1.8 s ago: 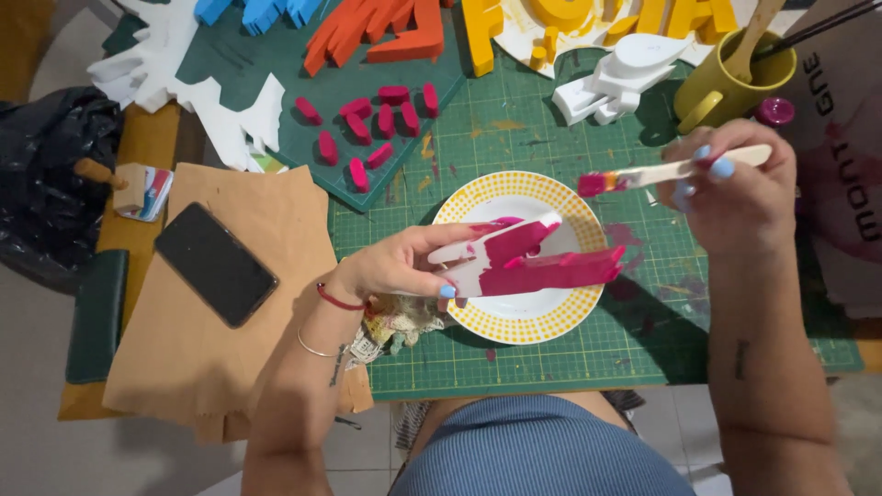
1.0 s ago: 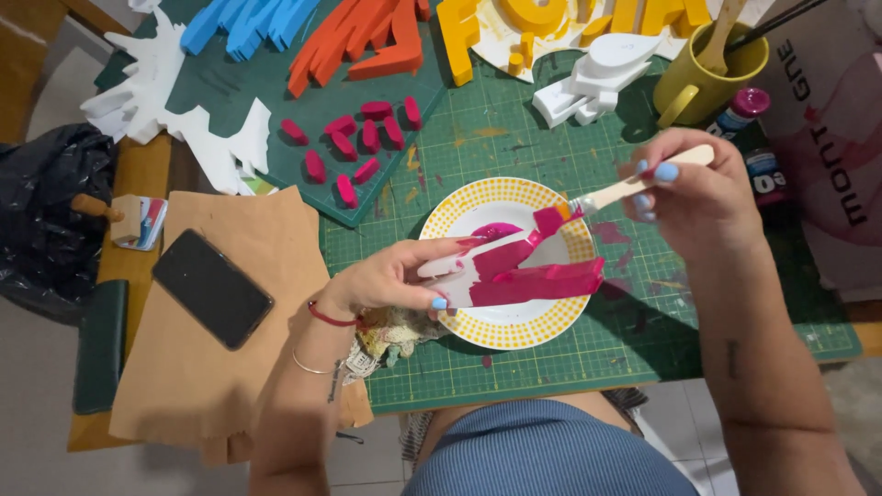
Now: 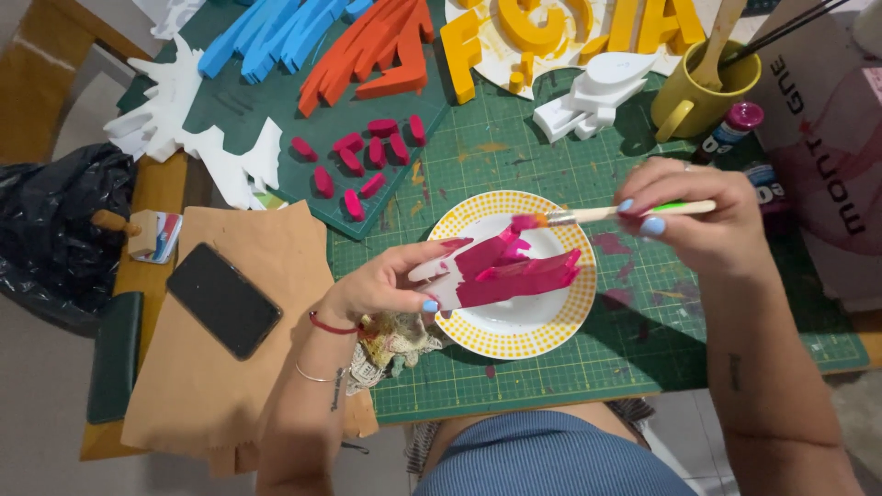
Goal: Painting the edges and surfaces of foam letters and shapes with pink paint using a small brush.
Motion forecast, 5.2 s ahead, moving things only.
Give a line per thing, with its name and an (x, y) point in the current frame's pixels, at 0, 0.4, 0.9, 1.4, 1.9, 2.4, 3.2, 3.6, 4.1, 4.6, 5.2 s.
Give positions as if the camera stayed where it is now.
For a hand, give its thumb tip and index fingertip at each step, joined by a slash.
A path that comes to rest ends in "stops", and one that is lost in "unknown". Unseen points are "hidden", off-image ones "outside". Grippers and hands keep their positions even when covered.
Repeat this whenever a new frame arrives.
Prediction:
pink and white zigzag foam shape: (485, 274) (478, 241) (490, 222) (484, 218) (469, 194) (445, 180) (474, 192) (473, 194) (475, 193) (479, 191) (483, 196)
small wooden-handled paintbrush: (615, 212) (673, 143) (659, 178) (625, 190) (597, 221) (611, 197) (552, 231) (544, 246) (576, 222) (558, 230) (556, 224)
left hand: (435, 304)/(467, 251) (435, 286)/(448, 216) (440, 258)/(452, 216) (423, 243)/(446, 218) (422, 230)/(432, 199) (433, 238)/(417, 180) (462, 255)/(446, 194) (461, 257)/(449, 195) (458, 257)/(445, 198) (462, 260)/(447, 198) (457, 259)/(452, 201)
right hand: (640, 223)/(628, 211) (711, 153)/(693, 139) (702, 164)/(685, 168) (665, 182)/(648, 184) (621, 237)/(601, 225) (633, 210)/(623, 200) (562, 250)/(551, 238) (561, 255)/(545, 247) (589, 230)/(571, 219) (566, 238)/(553, 228) (569, 229)/(555, 225)

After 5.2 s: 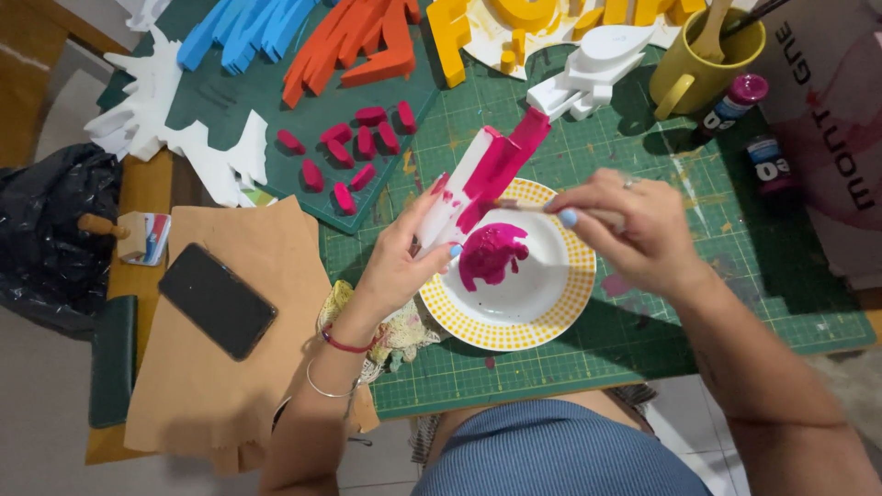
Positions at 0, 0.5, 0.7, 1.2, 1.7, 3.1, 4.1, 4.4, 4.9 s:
pink and white zigzag foam shape: (475, 182) (474, 184) (480, 187) (500, 214) (500, 218) (492, 208) (458, 176) (472, 188) (481, 194)
small wooden-handled paintbrush: (551, 209) (645, 154) (627, 162) (647, 170) (646, 199) (635, 196) (621, 204) (584, 211) (558, 217)
left hand: (451, 249)/(444, 189) (451, 248)/(445, 183) (452, 249)/(448, 187) (447, 234)/(478, 231) (454, 239)/(480, 249) (453, 236)/(471, 235) (435, 239)/(418, 185) (446, 249)/(426, 182) (452, 255)/(436, 186)
right hand: (565, 215)/(550, 210) (672, 143)/(657, 146) (657, 151)/(636, 156) (695, 159)/(670, 166) (681, 196)/(657, 200) (658, 199)/(640, 202) (642, 225)/(637, 209) (581, 239)/(585, 225) (559, 238)/(553, 222)

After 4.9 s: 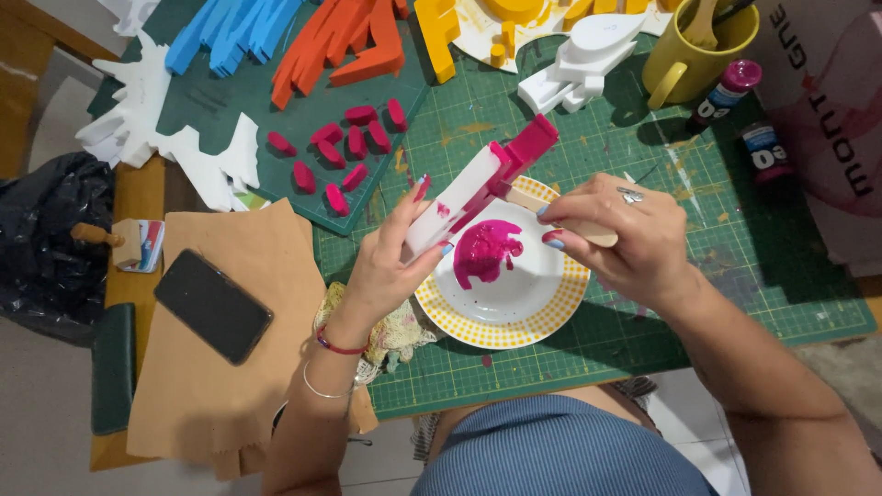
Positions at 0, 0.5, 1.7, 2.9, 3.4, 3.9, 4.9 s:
pink and white zigzag foam shape: (473, 189) (459, 173) (455, 165) (447, 162) (445, 165) (456, 169) (457, 166)
small wooden-handled paintbrush: (549, 211) (564, 215) (495, 252) (528, 274) (563, 212) (534, 203) (536, 233)
left hand: (446, 251)/(426, 183) (445, 243)/(422, 184) (418, 223)/(419, 188) (402, 221)/(408, 186) (399, 227)/(406, 188) (424, 228)/(420, 190) (417, 221)/(418, 186)
right hand: (551, 232)/(544, 216) (582, 226)/(564, 218) (516, 276)/(501, 271) (533, 285)/(516, 276) (581, 215)/(570, 218) (551, 221)/(532, 219) (554, 243)/(540, 236)

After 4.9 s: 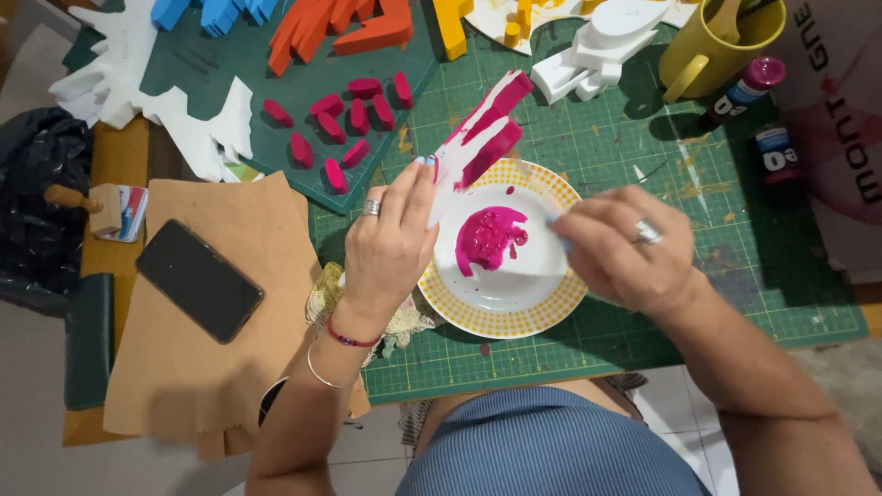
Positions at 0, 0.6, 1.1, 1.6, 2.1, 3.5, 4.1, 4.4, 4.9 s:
pink and white zigzag foam shape: (471, 146) (476, 151) (478, 154) (451, 128) (414, 137) (467, 162) (460, 157) (455, 148) (455, 140)
small wooden-handled paintbrush: (554, 220) (661, 161) (640, 172) (616, 186) (561, 174) (516, 205) (543, 180) (538, 189) (552, 180)
left hand: (426, 201)/(430, 164) (421, 196)/(416, 174) (430, 197)/(420, 174) (418, 196)/(397, 154) (420, 190)/(396, 142) (466, 233)/(455, 174) (459, 229)/(450, 170) (453, 216)/(442, 164) (442, 204)/(440, 160)
right hand: (572, 232)/(558, 224) (721, 160)/(682, 162) (699, 167)/(663, 171) (634, 188)/(621, 189) (565, 170)/(564, 166) (544, 225)/(524, 210) (562, 209)/(546, 186) (564, 212)/(546, 191) (568, 205)/(557, 184)

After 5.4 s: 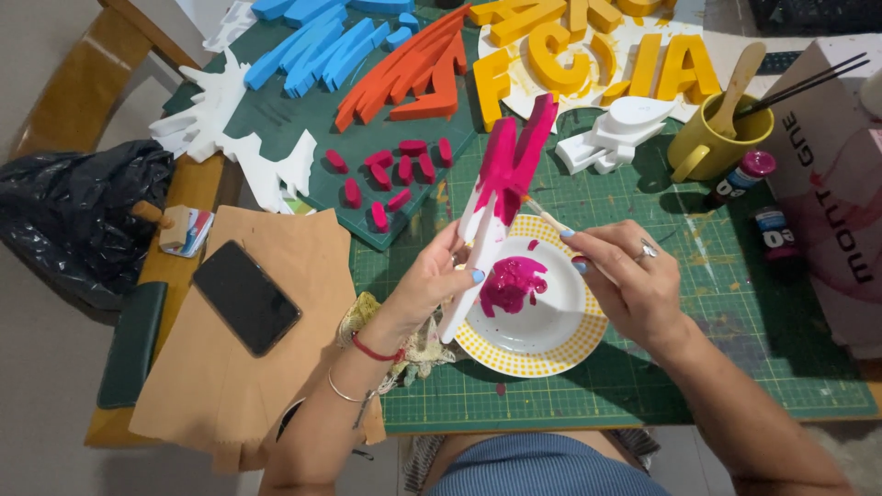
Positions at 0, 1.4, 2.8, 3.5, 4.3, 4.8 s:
pink and white zigzag foam shape: (496, 197) (511, 191) (510, 175) (505, 175) (497, 185) (499, 184)
small wooden-handled paintbrush: (566, 233) (586, 238) (535, 269) (579, 256) (572, 270) (559, 271)
left hand: (490, 278)/(483, 211) (486, 266)/(479, 217) (452, 244)/(461, 216) stops
right hand: (580, 256)/(569, 238) (596, 264)/(585, 245) (561, 288)/(546, 275) (595, 268)/(581, 257) (568, 272)/(563, 265) (566, 278)/(555, 268)

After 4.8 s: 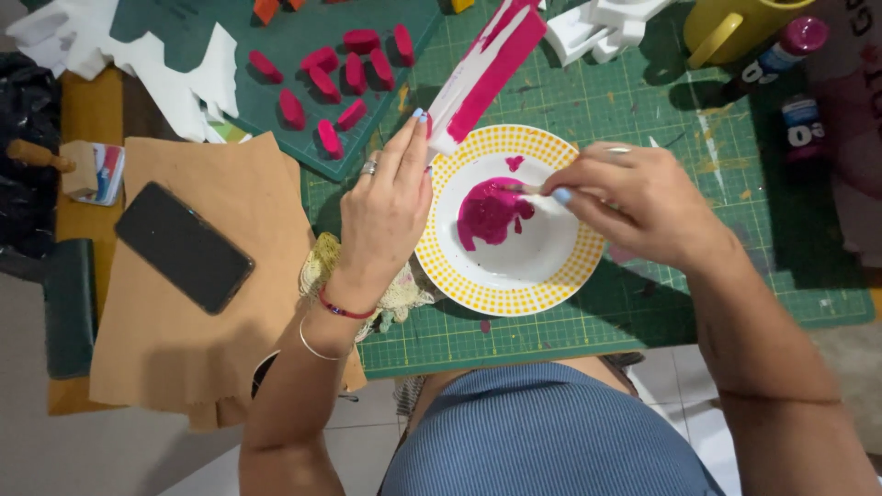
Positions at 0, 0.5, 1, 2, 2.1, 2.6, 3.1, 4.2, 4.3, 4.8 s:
pink and white zigzag foam shape: (477, 80) (492, 81) (493, 81) (497, 84) (499, 81) (495, 79) (510, 72) (529, 120) (529, 118) (517, 96)
small wooden-handled paintbrush: (554, 192) (511, 206) (512, 199) (588, 132) (551, 173) (581, 139) (724, 89) (682, 115) (689, 112) (797, 63)
left hand: (420, 170)/(424, 126) (432, 175)/(428, 120) (432, 174)/(430, 120) (435, 177)/(428, 123) (433, 175)/(429, 120) (436, 171)/(426, 122) (422, 164)/(422, 123) (423, 163)/(435, 150) (419, 163)/(433, 151) (416, 166)/(420, 134)
right hand: (562, 200)/(549, 188) (529, 224)/(507, 221) (532, 218)/(512, 213) (608, 154)/(587, 142) (574, 183)/(551, 180) (599, 160)/(585, 147) (771, 108)/(734, 94) (713, 131)/(700, 118) (721, 128)/(708, 111) (848, 79)/(823, 66)

